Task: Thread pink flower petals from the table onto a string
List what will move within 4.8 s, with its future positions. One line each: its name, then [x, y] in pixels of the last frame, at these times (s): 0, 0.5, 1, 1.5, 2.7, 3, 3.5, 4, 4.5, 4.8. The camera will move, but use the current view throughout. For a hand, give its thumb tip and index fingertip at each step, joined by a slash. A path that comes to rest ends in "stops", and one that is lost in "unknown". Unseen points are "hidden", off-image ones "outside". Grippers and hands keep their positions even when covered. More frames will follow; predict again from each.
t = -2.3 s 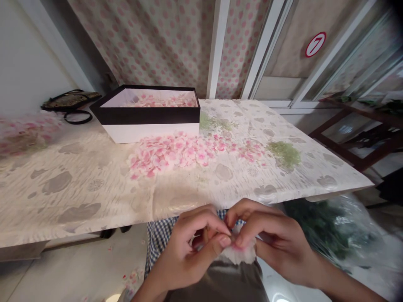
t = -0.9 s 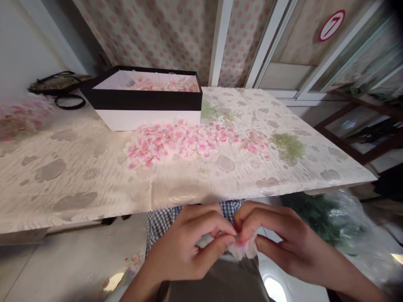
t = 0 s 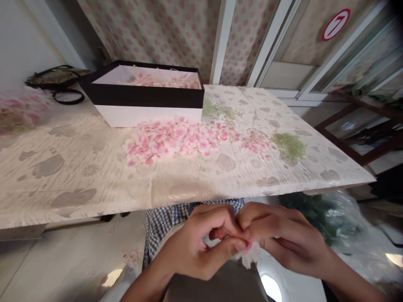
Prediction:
pale pink fabric flower: [250, 251] [244, 198] [245, 220] [224, 138] hidden hidden hidden hidden hidden hidden
pink and white layered flower petals: hidden hidden hidden hidden [224, 198] [228, 198] [234, 196] [270, 152] [265, 156] [273, 152]
left hand: [246, 245]/[238, 250] [219, 202]/[231, 198] [225, 221]/[227, 222] [168, 172]/[171, 171] [226, 199]/[225, 208] [228, 193]/[224, 211] [230, 196]/[227, 214] [248, 146]/[250, 154] [265, 153]/[261, 171] [245, 156]/[253, 161]
right hand: [255, 239]/[247, 252] [244, 196]/[245, 201] [241, 222]/[244, 220] [231, 143]/[224, 143] [240, 180]/[232, 178] [235, 198]/[235, 173] [240, 182]/[244, 195] [271, 147]/[274, 167] [266, 149]/[263, 167] [273, 146]/[275, 158]

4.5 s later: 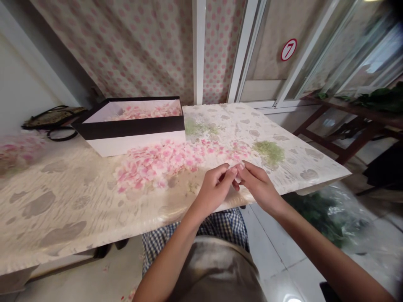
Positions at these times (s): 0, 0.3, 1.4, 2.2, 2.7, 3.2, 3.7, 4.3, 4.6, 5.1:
pink and white layered flower petals: [238, 169] [245, 165] [222, 193] [219, 202] [218, 204] [205, 199] [132, 183] [152, 188] [177, 190] [202, 200]
left hand: [237, 167]/[237, 184] [221, 172]/[230, 175] [221, 193]/[215, 170] [218, 199]/[210, 175] [219, 204]/[215, 202] [199, 199]/[200, 199] [134, 184]/[124, 184] [150, 188]/[144, 186] [172, 192]/[171, 191] [199, 199]/[201, 199]
right hand: [237, 164]/[239, 180] [244, 159]/[248, 170] [225, 189]/[229, 177] [227, 198]/[228, 181] [225, 203]/[223, 190] [228, 198]/[224, 180] [222, 175]/[217, 179] [203, 182]/[199, 186] [207, 181]/[205, 185] [219, 202]/[219, 201]

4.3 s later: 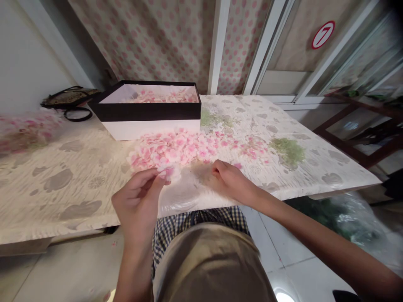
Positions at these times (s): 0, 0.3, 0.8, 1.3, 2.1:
pink and white layered flower petals: [167, 174] [193, 178] [218, 192] [230, 199] [233, 207]
left hand: [166, 173]/[160, 171] [188, 180]/[187, 178] [216, 190]/[218, 191] [230, 202]/[232, 204] [167, 184]/[168, 179]
right hand: [217, 174]/[212, 177] [223, 172]/[220, 177] [240, 196]/[240, 195] [234, 205]/[239, 211] [229, 208]/[233, 206]

